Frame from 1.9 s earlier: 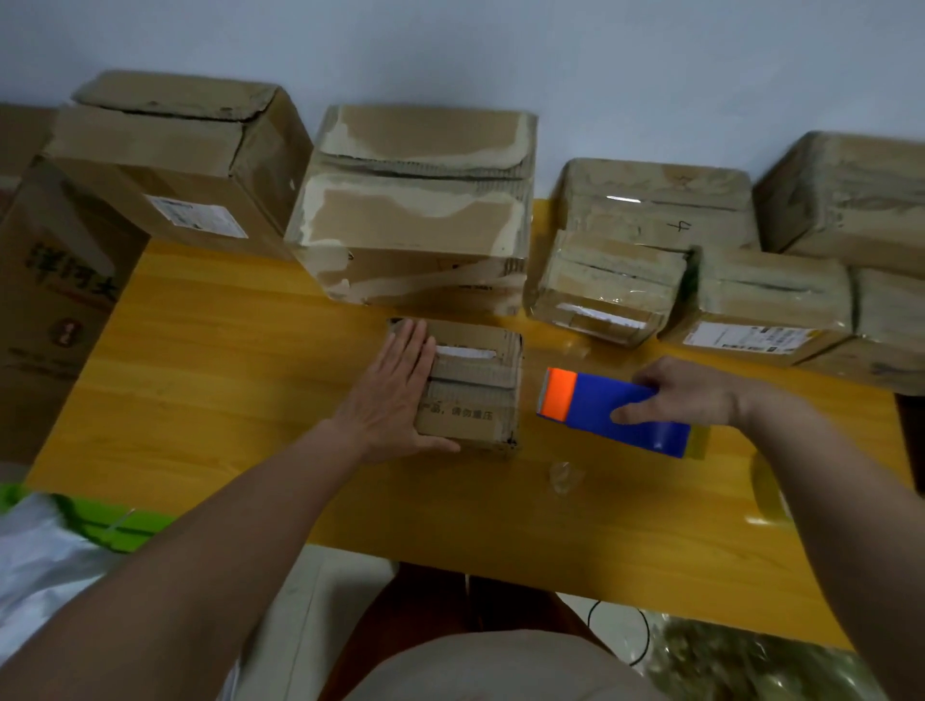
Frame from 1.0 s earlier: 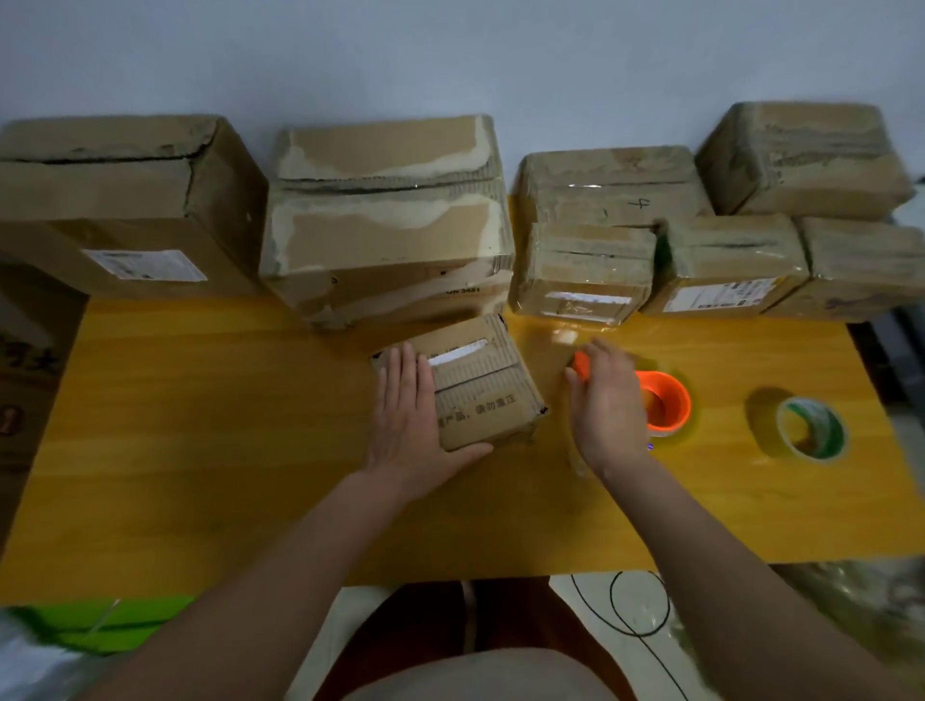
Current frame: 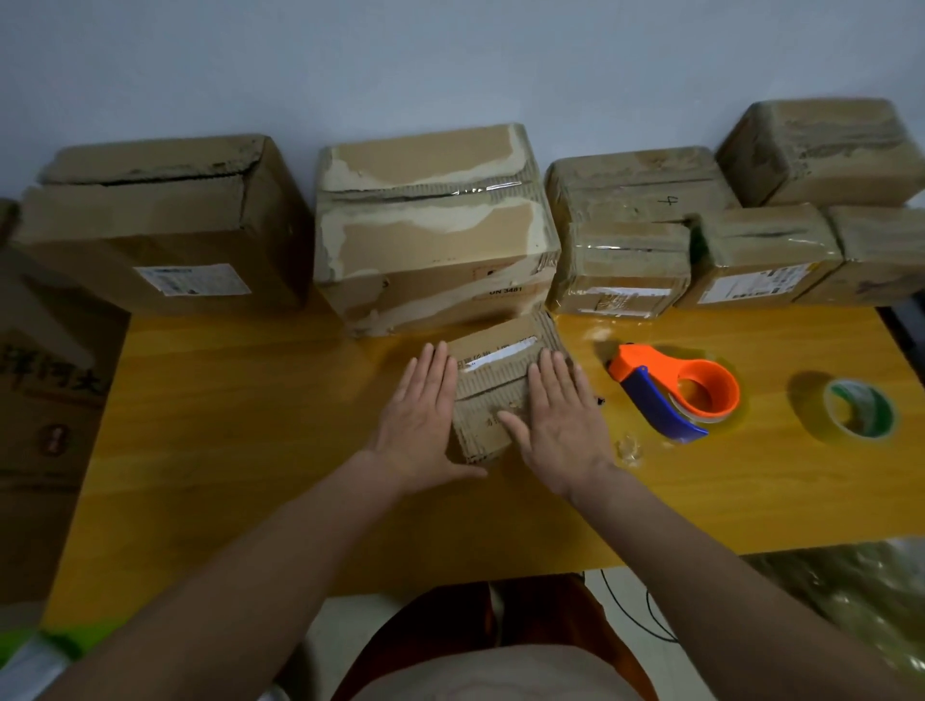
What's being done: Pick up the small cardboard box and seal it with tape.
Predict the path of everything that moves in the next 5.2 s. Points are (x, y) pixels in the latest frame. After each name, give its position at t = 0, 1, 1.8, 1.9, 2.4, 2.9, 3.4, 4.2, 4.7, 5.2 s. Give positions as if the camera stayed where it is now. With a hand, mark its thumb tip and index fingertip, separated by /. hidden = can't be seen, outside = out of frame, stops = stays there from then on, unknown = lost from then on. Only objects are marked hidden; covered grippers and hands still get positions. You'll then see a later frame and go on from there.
small cardboard box: (499, 387) (512, 405) (516, 392) (514, 390) (511, 382) (507, 358) (514, 361) stops
orange and blue tape dispenser: (675, 390) (675, 390) (675, 390) (675, 390) (675, 390) (677, 378) (694, 400) (714, 455) (699, 484) (641, 436)
left hand: (494, 469)/(450, 350) (498, 472)/(480, 374) (516, 444)/(520, 437) (520, 447)/(521, 439) (522, 441)/(525, 436) (555, 446)/(573, 388) (585, 375)/(565, 320) (596, 409)/(605, 408) (534, 430)/(530, 431) (442, 417)/(459, 426)
right hand: (505, 407)/(537, 357) (513, 408)/(530, 355) (514, 381)/(538, 313) (517, 359)/(531, 326) (530, 296)/(521, 313) (655, 407)/(690, 391) (704, 433)/(689, 416) (711, 464)/(691, 449) (687, 480)/(663, 465) (592, 422)/(625, 423)

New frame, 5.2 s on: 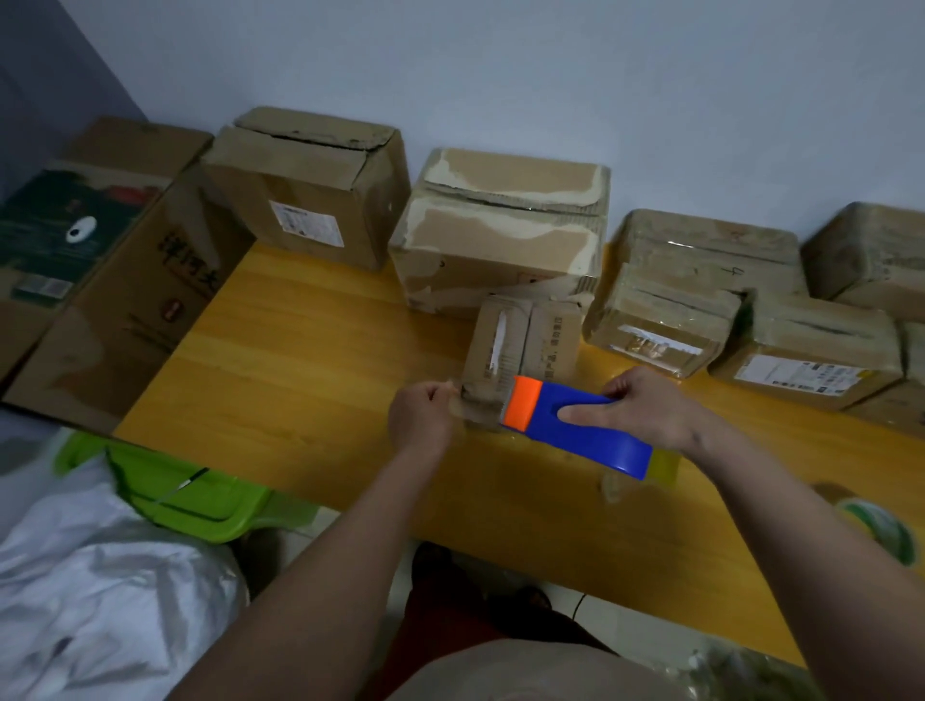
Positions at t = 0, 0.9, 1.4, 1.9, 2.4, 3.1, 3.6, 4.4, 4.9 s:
small cardboard box: (522, 351) (524, 348) (525, 363) (522, 357) (526, 355) (527, 351) (527, 365) (483, 374) (483, 373)
orange and blue tape dispenser: (585, 428) (580, 406) (662, 425) (651, 422) (691, 436) (699, 415) (704, 458) stops
left hand: (444, 378)/(456, 392) (455, 410)/(475, 355) (467, 433)/(488, 374) (536, 453)/(560, 389) (539, 464)/(562, 389) (553, 461)/(569, 381) (471, 439)/(509, 386) (526, 446)/(518, 354) (544, 432)/(523, 344)
right hand: (556, 411)/(590, 429) (538, 385)/(576, 384) (629, 411)/(658, 416) (619, 404)/(651, 410) (663, 423)/(696, 419) (675, 414)/(708, 426) (624, 410)/(625, 402) (543, 420)/(530, 404) (548, 340)/(540, 321)

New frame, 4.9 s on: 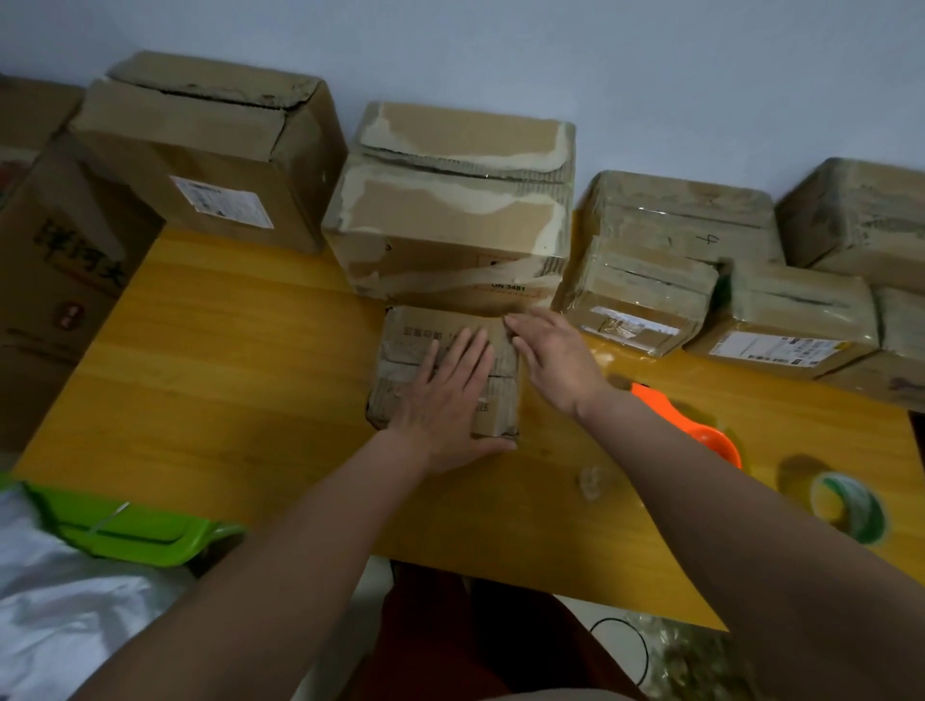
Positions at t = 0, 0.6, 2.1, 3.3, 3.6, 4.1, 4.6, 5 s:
small cardboard box: (445, 376) (449, 372) (444, 371) (434, 369) (436, 382) (442, 376) (505, 371) (550, 374)
orange and blue tape dispenser: (691, 431) (691, 431) (691, 431) (691, 431) (691, 431) (691, 431) (688, 447) (671, 441)
left hand: (518, 441)/(488, 340) (522, 438)/(490, 337) (514, 438)/(506, 344) (485, 427)/(474, 343) (417, 481)/(418, 363) (402, 436)/(409, 386) (471, 435)/(473, 392) (542, 470)/(544, 428)
right hand: (516, 335)/(506, 311) (556, 299)/(542, 315) (519, 357)/(507, 345) (494, 392)/(506, 369) (504, 383)/(534, 361) (504, 384)/(554, 348) (603, 408)/(638, 397) (651, 471)/(680, 460)

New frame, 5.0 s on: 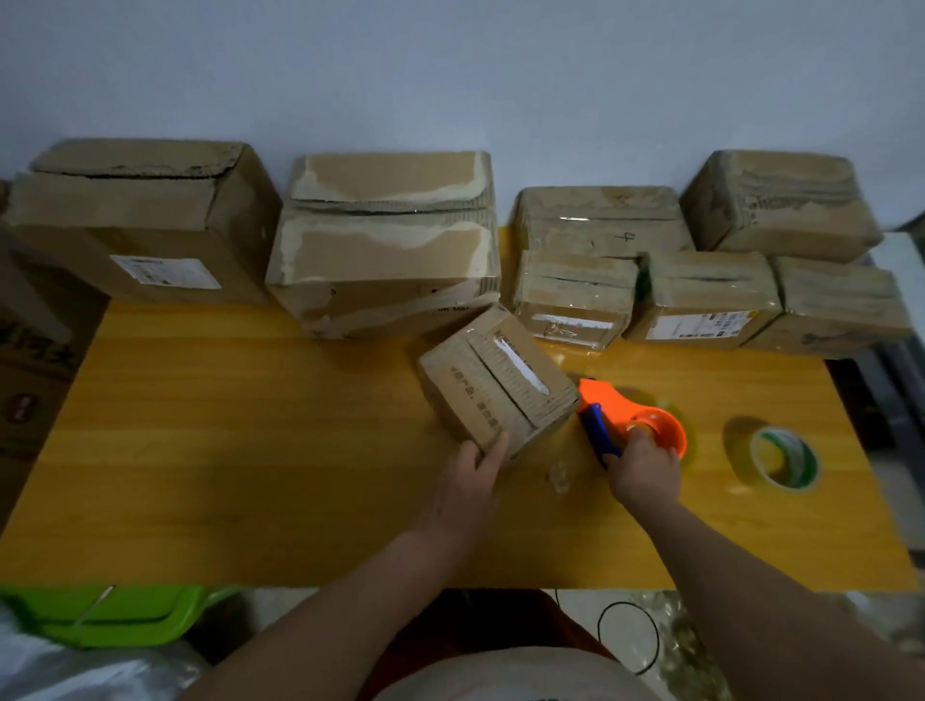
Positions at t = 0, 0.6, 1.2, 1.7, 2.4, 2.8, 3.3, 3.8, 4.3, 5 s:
small cardboard box: (499, 384) (450, 375) (458, 388) (458, 388) (458, 388) (458, 388) (457, 377) (453, 377) (453, 379) (458, 382)
orange and blue tape dispenser: (629, 423) (625, 398) (597, 401) (568, 400) (562, 407) (546, 398) (547, 404) (547, 408) (547, 409) (568, 484)
left hand: (505, 475)/(502, 435) (511, 421)/(459, 354) (521, 322)/(542, 343) (522, 334)/(518, 343) (493, 298)/(499, 306) (489, 294)/(486, 302) (489, 304)/(487, 296) (484, 308)/(488, 310) (483, 322)/(510, 291) (478, 354)/(503, 311)
right hand: (609, 456)/(633, 441) (637, 408)/(630, 410) (598, 410)/(610, 423) (569, 403)/(569, 404) (547, 384)/(554, 409) (525, 373)/(545, 402) (528, 381)/(545, 409) (528, 382)/(545, 414) (530, 382)/(546, 412) (554, 457)/(566, 495)

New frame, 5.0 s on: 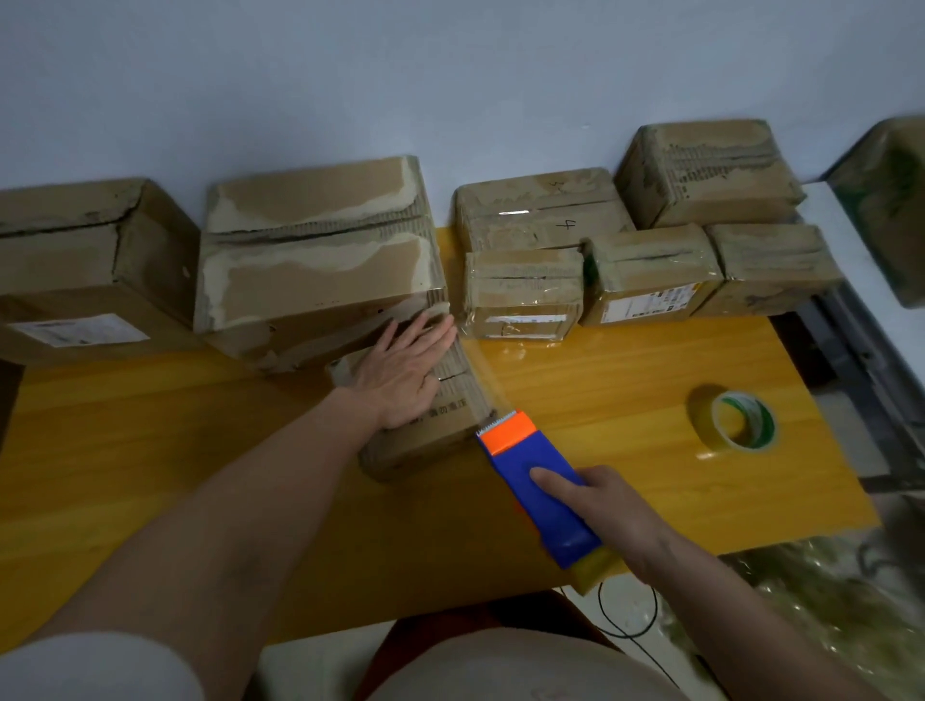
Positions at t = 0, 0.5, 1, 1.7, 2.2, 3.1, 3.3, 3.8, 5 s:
small cardboard box: (419, 405) (425, 408) (427, 408) (425, 416) (424, 415) (409, 414) (386, 428) (370, 436) (393, 440)
orange and blue tape dispenser: (543, 494) (557, 510) (566, 539) (548, 486) (630, 413) (617, 429) stops
left hand: (436, 370)/(455, 322) (473, 420)/(504, 367) (482, 441)/(501, 389) (502, 423)/(489, 371) (511, 417)/(469, 361) (483, 423)/(437, 370) (458, 451)/(435, 391) (441, 466)/(419, 401) (444, 491)/(454, 435)
right hand: (525, 470)/(543, 505) (540, 489)/(554, 522) (550, 526)/(557, 555) (537, 463)/(563, 483) (611, 429)/(643, 428) (502, 415)/(495, 396) (478, 424)/(466, 441) (442, 423)/(446, 390) (454, 365)/(423, 400)

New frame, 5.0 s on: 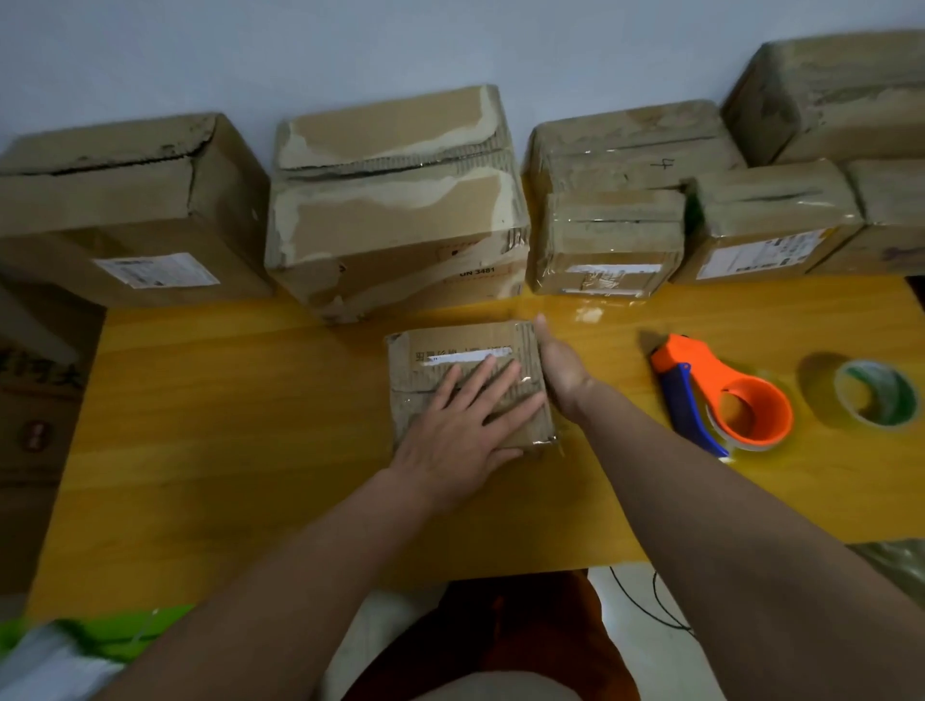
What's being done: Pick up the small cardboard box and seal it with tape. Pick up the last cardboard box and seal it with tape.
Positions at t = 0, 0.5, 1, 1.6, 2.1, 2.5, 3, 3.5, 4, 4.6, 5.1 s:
small cardboard box: (468, 390) (462, 387) (454, 386) (463, 390) (472, 386) (460, 382) (349, 399) (133, 373) (139, 345) stops
larger cardboard box with loose flaps and white label: (130, 210) (130, 210) (130, 210) (130, 210) (130, 210) (130, 210) (130, 210) (130, 210) (132, 207) (85, 154) outside
left hand: (524, 447)/(535, 389) (529, 438)/(530, 375) (524, 428)/(510, 361) (383, 419)/(361, 379) (363, 340)/(360, 340) (382, 396)/(375, 388) (268, 449)/(246, 443) (22, 413)/(8, 416) outside outside outside
right hand: (534, 314)/(497, 352) (578, 385)/(530, 387) (536, 398)/(530, 380) (541, 390)/(526, 375) (535, 391)/(521, 376) (522, 384)/(511, 380) (368, 399)/(375, 343) (111, 379)/(138, 317) (222, 241)/(251, 242) (100, 130)/(122, 128) outside

